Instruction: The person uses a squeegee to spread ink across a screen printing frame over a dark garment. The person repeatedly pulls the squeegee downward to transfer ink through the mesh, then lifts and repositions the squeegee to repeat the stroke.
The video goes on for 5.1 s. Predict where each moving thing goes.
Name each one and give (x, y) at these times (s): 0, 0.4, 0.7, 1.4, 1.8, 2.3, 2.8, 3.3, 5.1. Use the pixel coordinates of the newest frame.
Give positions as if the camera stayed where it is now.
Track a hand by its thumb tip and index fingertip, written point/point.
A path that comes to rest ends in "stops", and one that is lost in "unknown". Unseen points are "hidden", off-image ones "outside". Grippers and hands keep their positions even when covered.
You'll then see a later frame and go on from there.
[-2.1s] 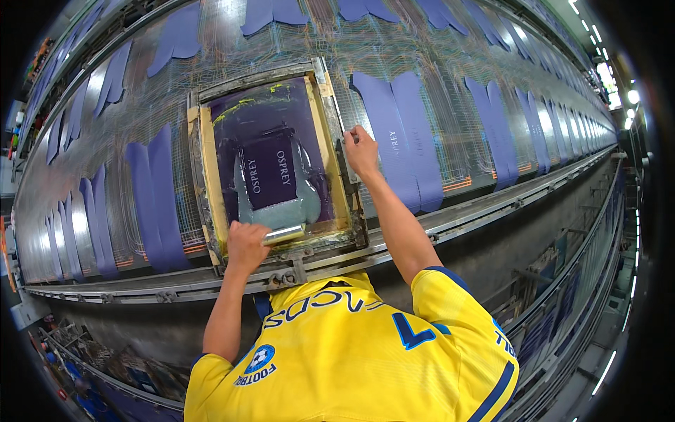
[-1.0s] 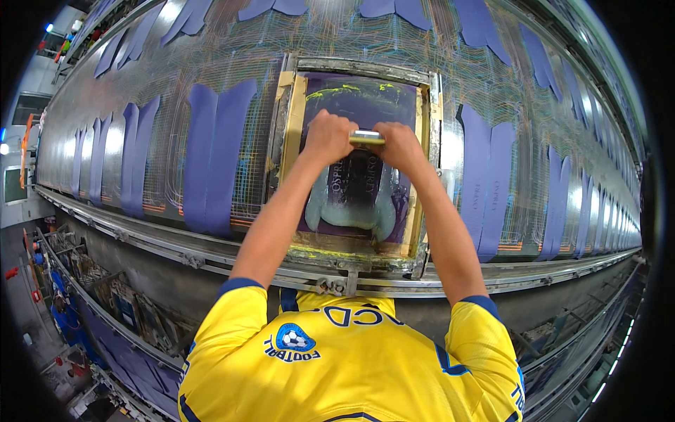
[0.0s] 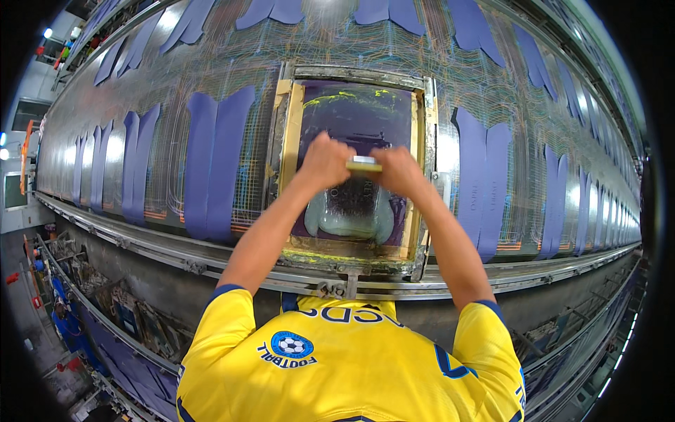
metal-handled squeegee: (363, 164) (357, 225) (355, 233) (356, 223) (358, 244) (413, 171) (429, 183) (429, 200) (389, 217)
screen printing frame: (354, 173) (354, 173) (353, 175) (385, 186) (392, 188) (465, 218) (465, 218) (465, 218) (388, 182)
left hand: (347, 172)/(345, 165) (341, 215)/(346, 213) (338, 228)/(347, 221) (349, 225)/(352, 222) (352, 248)/(351, 241) (403, 178)/(400, 175) (415, 189)/(415, 187) (416, 205)/(416, 202) (373, 217)/(381, 211)
right hand: (371, 176)/(377, 166) (368, 229)/(371, 212) (442, 165)/(450, 166) (445, 171)/(445, 176) (447, 170)/(448, 173) (421, 182)/(426, 169) (433, 194)/(441, 188) (434, 209)/(442, 203) (465, 170)/(464, 174)

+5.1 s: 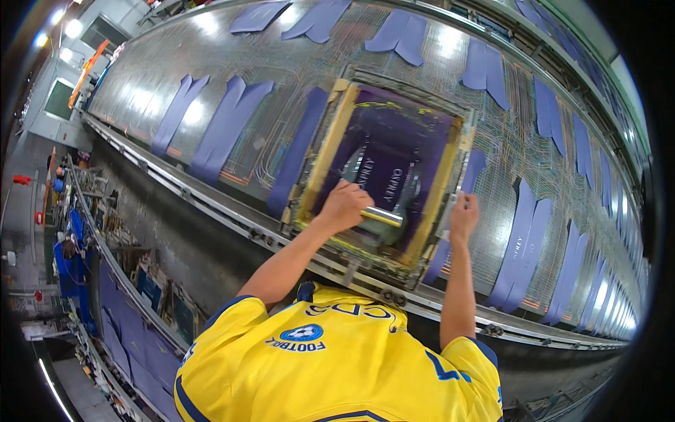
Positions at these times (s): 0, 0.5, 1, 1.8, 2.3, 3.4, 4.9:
metal-handled squeegee: (376, 214) (325, 220) (349, 152) (340, 202) (348, 178) (343, 210) (342, 139)
screen printing frame: (380, 177) (346, 164) (336, 169) (336, 169) (336, 169) (352, 169) (384, 155)
left hand: (360, 211)/(369, 207) (320, 220)/(319, 212) (339, 157)/(335, 152) (329, 192)/(330, 193) (335, 175)/(336, 176) (326, 203)/(333, 198) (339, 144)/(338, 138)
right hand: (463, 192)/(463, 197) (430, 174)/(432, 181) (358, 158)/(369, 151) (355, 207)/(353, 196) (361, 190)/(361, 182) (435, 181)/(440, 187) (346, 151)/(358, 143)

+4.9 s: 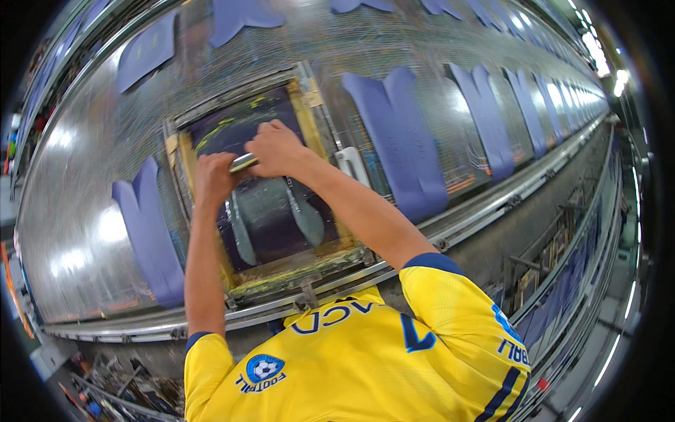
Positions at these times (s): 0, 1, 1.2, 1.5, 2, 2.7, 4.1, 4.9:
metal-handled squeegee: (243, 164) (305, 163) (301, 169) (313, 184) (328, 208) (323, 182) (272, 193) (274, 180)
screen printing frame: (266, 185) (266, 185) (266, 185) (266, 185) (266, 185) (303, 140) (258, 180) (258, 180)
left hand: (244, 170)/(239, 166) (295, 169)/(291, 171) (291, 176)/(292, 174) (301, 187)/(297, 185) (313, 207)/(316, 203) (306, 190)/(311, 180) (261, 197)/(260, 195) (263, 186)/(258, 184)
right hand: (254, 173)/(259, 155) (319, 167)/(320, 161) (321, 172)/(318, 167) (327, 184)/(326, 177) (334, 208)/(335, 195) (386, 96)/(394, 103) (291, 188)/(284, 184) (296, 179)/(290, 173)

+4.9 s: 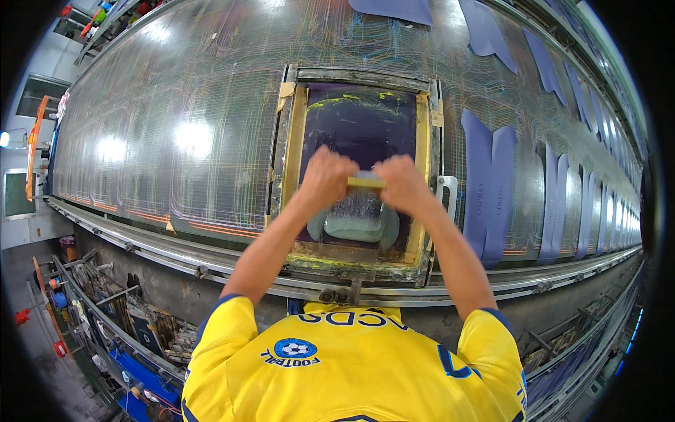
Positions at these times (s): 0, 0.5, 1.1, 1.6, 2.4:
metal-handled squeegee: (364, 180) (358, 205) (362, 193) (316, 171) (341, 184)
screen printing frame: (358, 174) (358, 174) (358, 174) (330, 134) (347, 143)
left hand: (351, 181)/(349, 177) (347, 202)/(345, 196) (347, 194)/(350, 185) (315, 176)/(313, 167) (336, 191)/(328, 180)
right hand: (383, 188)/(380, 180) (376, 206)/(374, 199) (366, 201)/(369, 190) (398, 127)/(403, 130) (431, 140)/(433, 144)

